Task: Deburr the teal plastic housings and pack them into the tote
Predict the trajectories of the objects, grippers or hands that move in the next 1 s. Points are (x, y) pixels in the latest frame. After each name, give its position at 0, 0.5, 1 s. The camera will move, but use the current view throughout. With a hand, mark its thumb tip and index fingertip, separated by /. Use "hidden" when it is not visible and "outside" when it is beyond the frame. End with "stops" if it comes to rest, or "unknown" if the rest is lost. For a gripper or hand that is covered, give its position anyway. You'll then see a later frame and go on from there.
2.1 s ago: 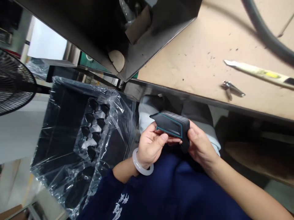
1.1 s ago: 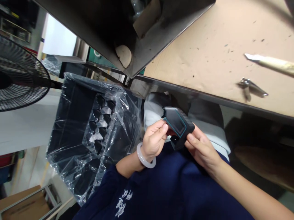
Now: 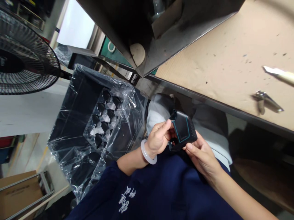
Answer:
left hand: (173, 118)/(178, 130) (173, 119)/(176, 124) (167, 116)/(169, 120)
right hand: (184, 143)/(181, 130) (191, 141)/(183, 128) (194, 137)/(182, 136)

